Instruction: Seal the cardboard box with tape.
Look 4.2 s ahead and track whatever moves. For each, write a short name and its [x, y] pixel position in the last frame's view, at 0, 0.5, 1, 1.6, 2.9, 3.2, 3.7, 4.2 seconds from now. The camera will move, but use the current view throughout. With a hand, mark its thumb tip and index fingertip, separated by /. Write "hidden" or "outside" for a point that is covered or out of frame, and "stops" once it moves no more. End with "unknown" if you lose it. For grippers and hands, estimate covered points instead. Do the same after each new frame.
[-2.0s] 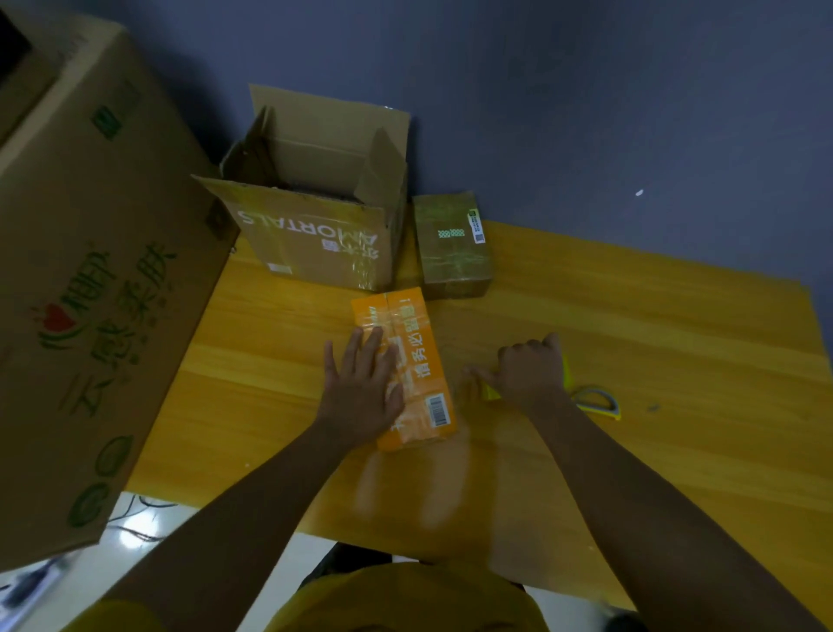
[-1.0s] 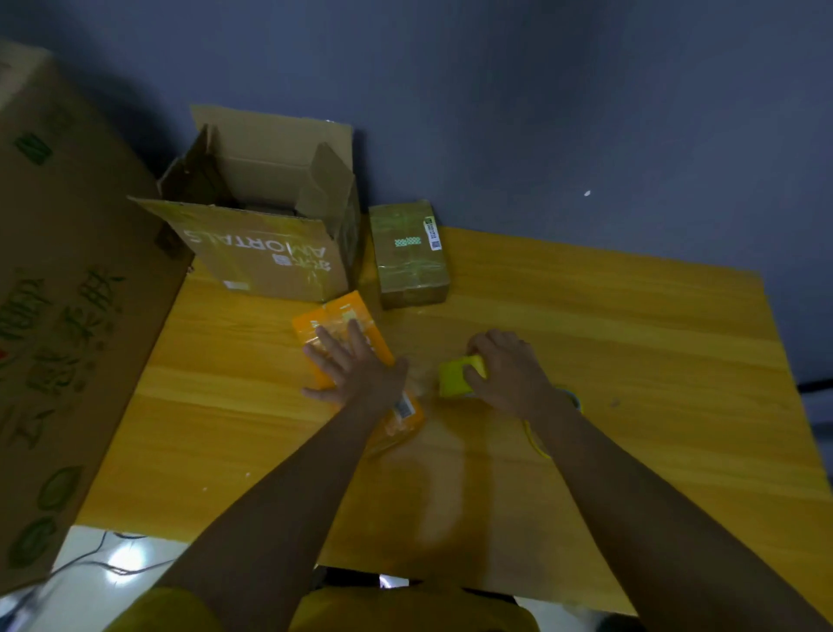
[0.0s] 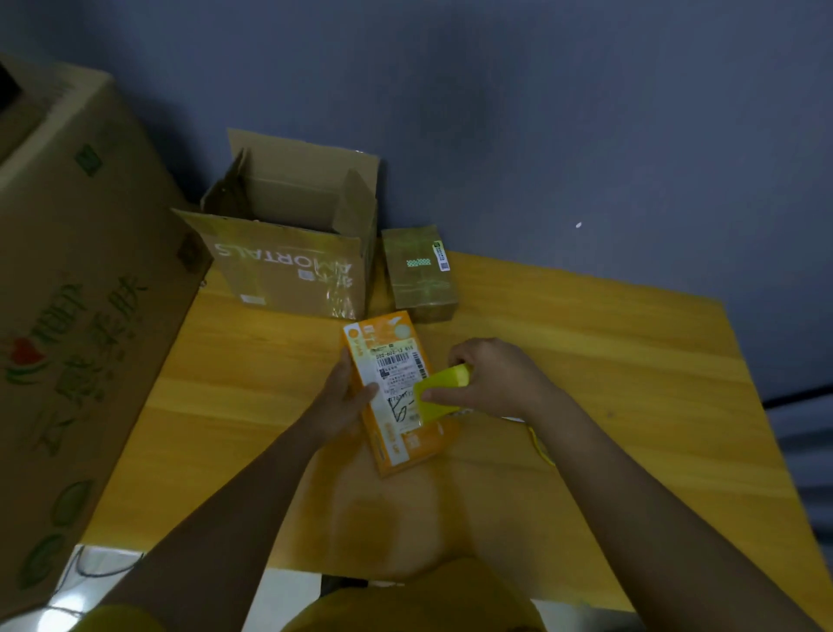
yellow tape roll: [449, 391] [447, 389] [444, 404] [516, 440] [502, 451] [507, 446] [499, 449] [516, 440]
left hand: [385, 378]/[363, 340] [389, 399]/[386, 366] [386, 463]/[388, 364] [370, 456]/[386, 366] [391, 407]/[389, 367] [418, 402]/[390, 370] [444, 414]/[426, 381] [437, 392]/[390, 347]
right hand: [420, 394]/[449, 377] [437, 352]/[451, 357] [433, 372]/[451, 368] [460, 412]/[510, 421] [445, 418]/[479, 420] [450, 417]/[484, 414] [478, 421]/[500, 424] [494, 423]/[521, 435]

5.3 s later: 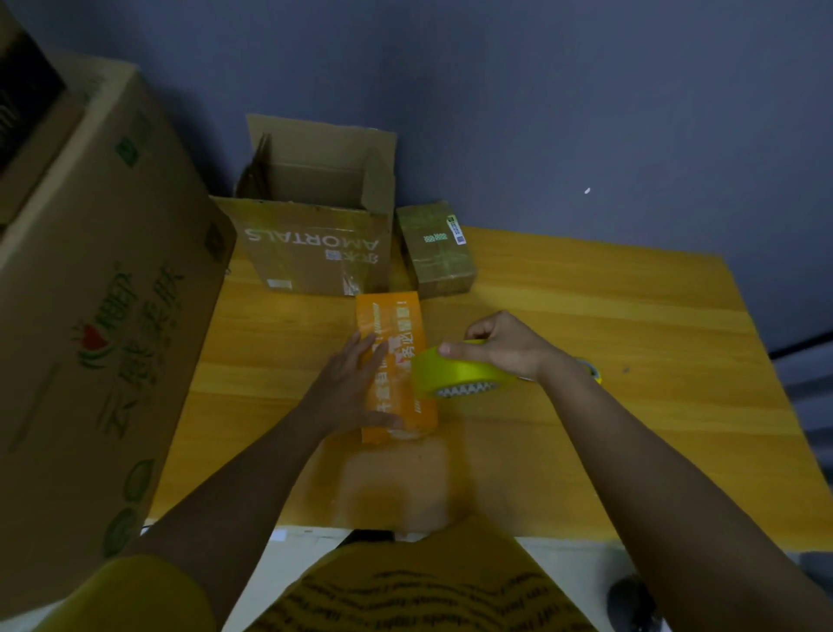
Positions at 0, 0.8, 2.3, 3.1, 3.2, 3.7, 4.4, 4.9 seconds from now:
yellow tape roll: [459, 371] [489, 399] [466, 370] [503, 376] [516, 386] [506, 384] [511, 384] [492, 385]
left hand: [404, 425]/[385, 338] [404, 421]/[381, 339] [387, 357]/[394, 325] [404, 428]/[379, 335] [407, 427]/[380, 336] [406, 424]/[379, 335] [517, 372]/[508, 343] [530, 373]/[471, 341]
right hand: [435, 348]/[480, 353] [455, 379]/[487, 367] [449, 345]/[462, 351] [462, 348]/[503, 358] [469, 363]/[511, 368] [455, 368]/[482, 358] [562, 405]/[569, 386] [576, 395]/[575, 368]

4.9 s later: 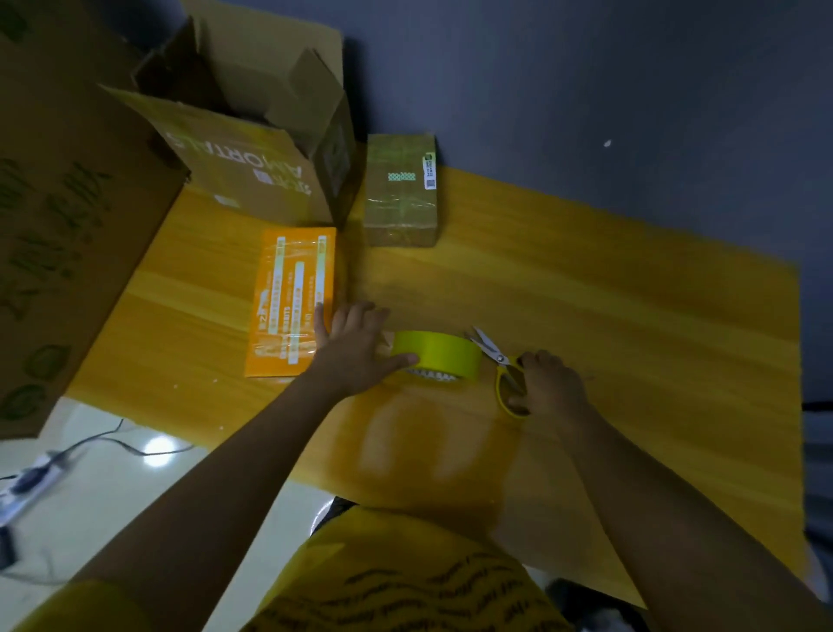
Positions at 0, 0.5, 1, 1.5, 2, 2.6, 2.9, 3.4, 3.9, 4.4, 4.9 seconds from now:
orange cardboard box: [294, 302] [291, 300] [278, 293] [272, 288] [260, 288] [260, 288] [260, 288] [282, 291] [377, 307] [353, 314] [237, 324]
yellow tape roll: [436, 354] [436, 354] [436, 354] [436, 354] [436, 354] [416, 362] [426, 361] [508, 345] [668, 363] stops
yellow-handled scissors: [505, 367] [450, 280] [390, 296] [392, 299] [460, 300] [462, 326] stops
left hand: [422, 355]/[387, 304] [382, 375]/[341, 290] [318, 368]/[321, 294] [353, 373]/[344, 312] [355, 338]/[360, 326] [358, 330]/[359, 330] [335, 320]/[335, 315] [386, 335]/[399, 314] [441, 337]/[444, 316] [405, 341]/[410, 319] [327, 343]/[356, 331]
right hand: [511, 392]/[525, 362] [454, 293]/[471, 275] [396, 319]/[411, 282] [404, 305]/[402, 281] [455, 297]/[479, 294] [370, 331]/[390, 332] [384, 334]/[401, 334] [498, 342]/[516, 320] [634, 369]/[657, 351] [401, 369]/[412, 323] [366, 331]/[366, 335]

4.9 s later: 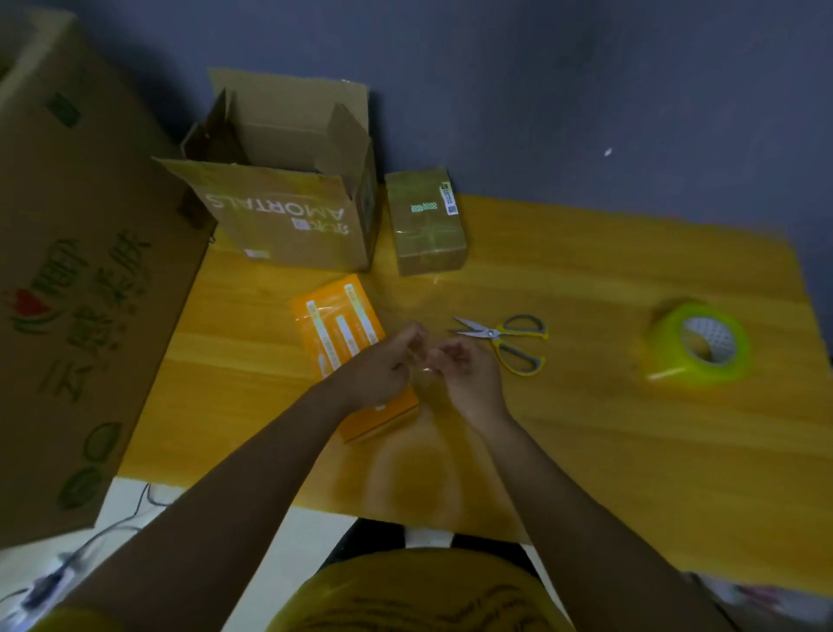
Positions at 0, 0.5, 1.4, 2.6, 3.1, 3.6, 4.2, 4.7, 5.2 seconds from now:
orange cardboard box: [351, 354] [358, 363] [353, 343] [379, 368] [379, 377] [362, 351] [362, 349] [364, 353] [368, 328]
left hand: [401, 368]/[427, 353] [394, 327]/[409, 320] [398, 336]/[395, 343] [379, 355]/[371, 350] [332, 334]/[292, 329] [340, 347]/[322, 306] [354, 356]/[347, 332] [322, 323]/[292, 316] [361, 334]/[348, 315]
right hand: [431, 352]/[434, 355] [450, 338]/[450, 339] [406, 359]/[407, 361] [403, 356]/[415, 334] [422, 330]/[452, 315] [411, 381]/[422, 347] [384, 304]/[398, 309] [402, 315]/[404, 306] [420, 355]/[420, 341]

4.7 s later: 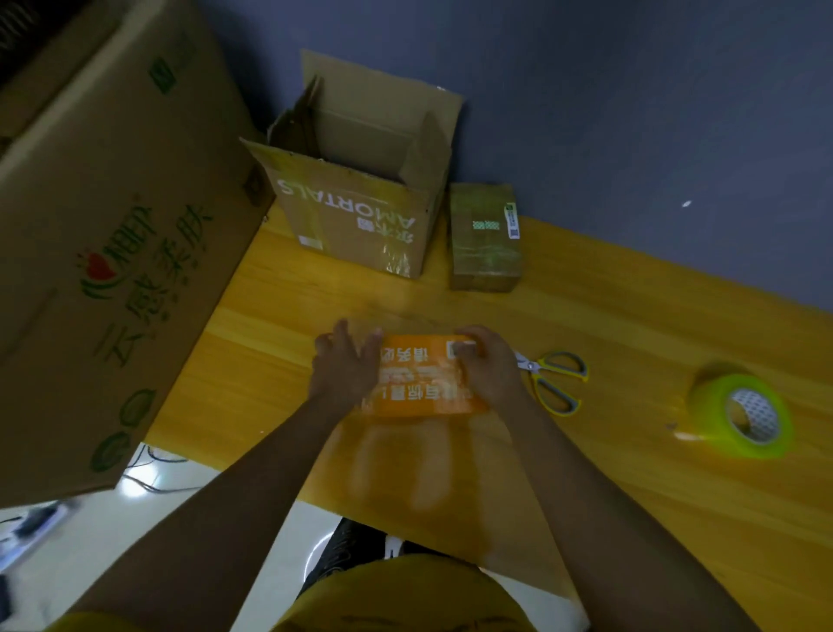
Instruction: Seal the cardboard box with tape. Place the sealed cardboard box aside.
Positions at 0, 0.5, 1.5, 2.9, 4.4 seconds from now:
orange cardboard box: [419, 374] [428, 351] [432, 372] [490, 318] [586, 223]
left hand: [375, 332]/[343, 316] [412, 349]/[398, 324] [422, 363]/[400, 330] [456, 345]/[416, 255] [319, 90]/[310, 77]
right hand: [456, 337]/[457, 326] [470, 383]/[470, 367] [468, 353]/[468, 331] [517, 362]/[564, 309] [380, 128]/[448, 99]

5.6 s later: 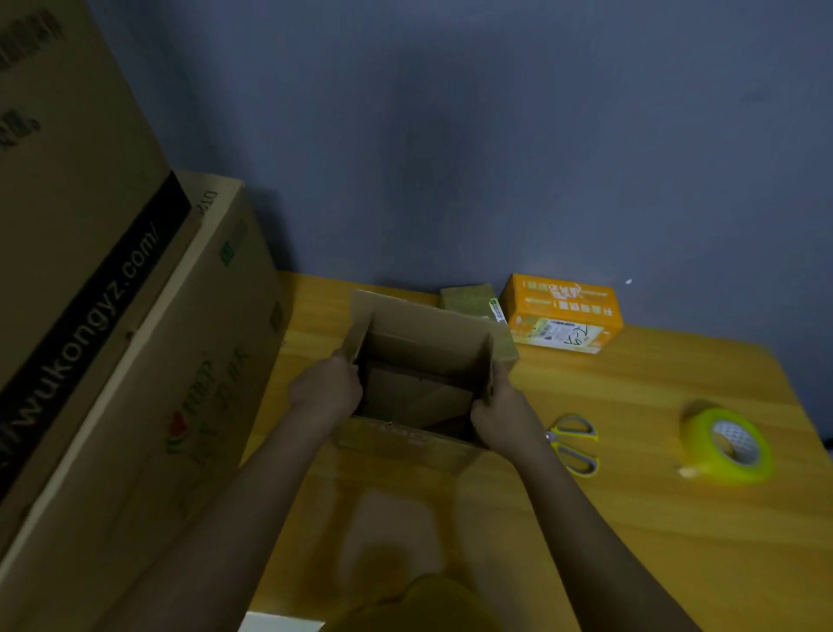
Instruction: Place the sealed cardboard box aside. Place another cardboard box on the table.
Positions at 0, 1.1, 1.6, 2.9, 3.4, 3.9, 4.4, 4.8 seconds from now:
open brown AMORTALS cardboard box: [419, 384] [437, 418] [446, 411] [425, 417] [427, 418] [421, 411] [415, 397] [424, 399]
left hand: [349, 360]/[341, 362] [380, 328]/[367, 339] [395, 320]/[396, 327] [427, 458]/[423, 460] [429, 458]/[425, 460] [427, 443]/[410, 457] [415, 421]/[421, 417] [570, 384]/[586, 363]
right hand: [479, 401]/[493, 354] [394, 322]/[399, 327] [401, 320]/[405, 324] [434, 451]/[437, 460] [439, 452]/[442, 461] [436, 441]/[432, 447] [445, 423]/[437, 413] [614, 436]/[604, 420]

